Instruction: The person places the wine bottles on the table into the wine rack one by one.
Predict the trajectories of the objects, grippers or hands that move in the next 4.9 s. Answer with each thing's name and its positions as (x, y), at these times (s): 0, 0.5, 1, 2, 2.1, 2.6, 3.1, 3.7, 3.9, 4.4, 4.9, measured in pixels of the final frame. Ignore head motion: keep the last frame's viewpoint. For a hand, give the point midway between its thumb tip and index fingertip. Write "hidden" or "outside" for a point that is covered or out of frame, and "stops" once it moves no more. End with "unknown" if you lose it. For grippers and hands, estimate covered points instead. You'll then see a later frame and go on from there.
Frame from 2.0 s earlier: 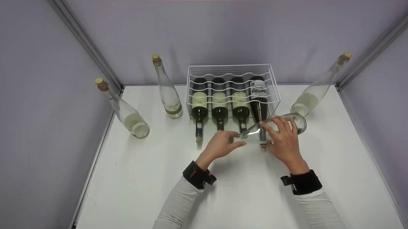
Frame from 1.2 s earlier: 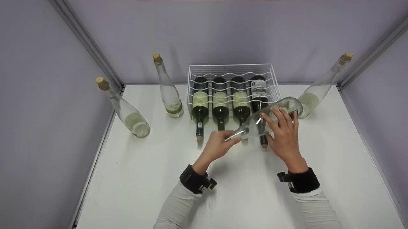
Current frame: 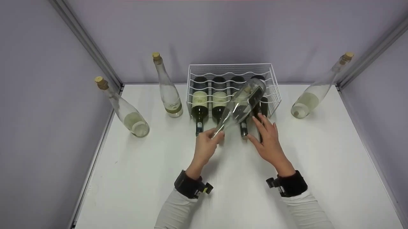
clear wine bottle with black label: (238, 107) (226, 103) (215, 99) (202, 90) stops
left hand: (222, 130) (214, 128) (208, 126) (200, 114) stops
right hand: (249, 126) (244, 127) (233, 126) (228, 129) stops

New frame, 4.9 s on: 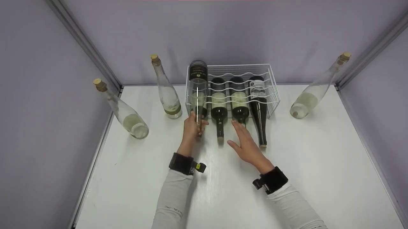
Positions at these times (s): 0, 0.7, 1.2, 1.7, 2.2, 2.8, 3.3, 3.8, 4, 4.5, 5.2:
clear wine bottle with white and gold label: (167, 92) (167, 92) (167, 92) (167, 92) (167, 92) (167, 92) (166, 91) (167, 91) (167, 92) (167, 92) (176, 93)
left hand: (197, 115) (194, 112) (187, 112) (174, 111) (164, 106) (163, 94) (165, 91) (167, 90) (168, 91) (168, 92) (174, 96)

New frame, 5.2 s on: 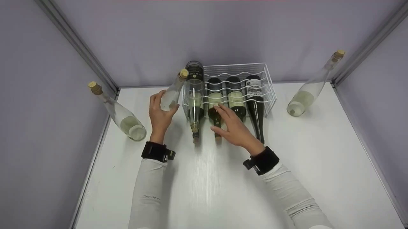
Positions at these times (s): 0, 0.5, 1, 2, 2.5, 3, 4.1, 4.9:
clear wine bottle with white and gold label: (172, 94) (178, 103) (181, 104) (185, 103) (185, 101) (190, 99) (207, 91) (221, 90)
left hand: (171, 97) (179, 102) (185, 105) (194, 104) (195, 104) (194, 106) (213, 114) (217, 118)
right hand: (212, 116) (219, 105) (214, 110) (213, 118) (214, 121) (217, 122) (224, 120) (230, 120)

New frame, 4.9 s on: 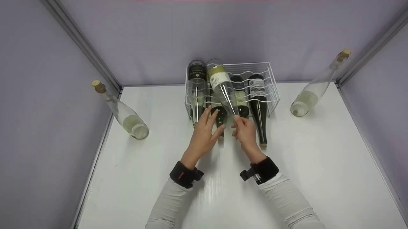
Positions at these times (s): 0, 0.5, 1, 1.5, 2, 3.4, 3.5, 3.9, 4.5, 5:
left hand: (220, 117) (219, 118) (218, 119) (217, 119) (215, 119) (186, 121) (183, 122) (162, 124) (132, 129) (120, 123)
right hand: (233, 120) (230, 119) (227, 118) (223, 119) (221, 119) (224, 112) (222, 112) (214, 111) (205, 115) (198, 117)

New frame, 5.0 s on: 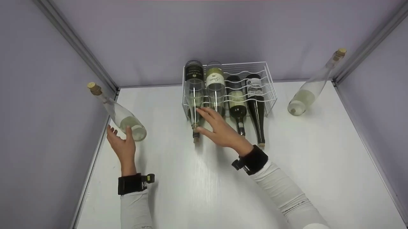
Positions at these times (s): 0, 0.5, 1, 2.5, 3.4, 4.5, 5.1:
clear wine bottle with white and gold label: (120, 116) (120, 116) (120, 115) (160, 118) (167, 121) (172, 112) (182, 103)
left hand: (117, 125) (116, 119) (122, 116) (159, 116) (169, 120) (170, 116) (179, 116)
right hand: (196, 118) (195, 117) (190, 119) (188, 113) (192, 127) (199, 127) (207, 127)

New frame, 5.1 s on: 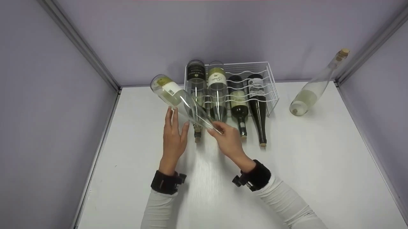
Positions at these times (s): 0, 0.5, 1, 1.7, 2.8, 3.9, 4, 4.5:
clear wine bottle with white and gold label: (184, 102) (200, 93) (216, 89) (236, 86) (243, 90) (240, 91) stops
left hand: (181, 115) (197, 117) (212, 115) (224, 116) stops
right hand: (209, 126) (221, 121) (231, 118) (244, 116) (249, 114) (245, 115) stops

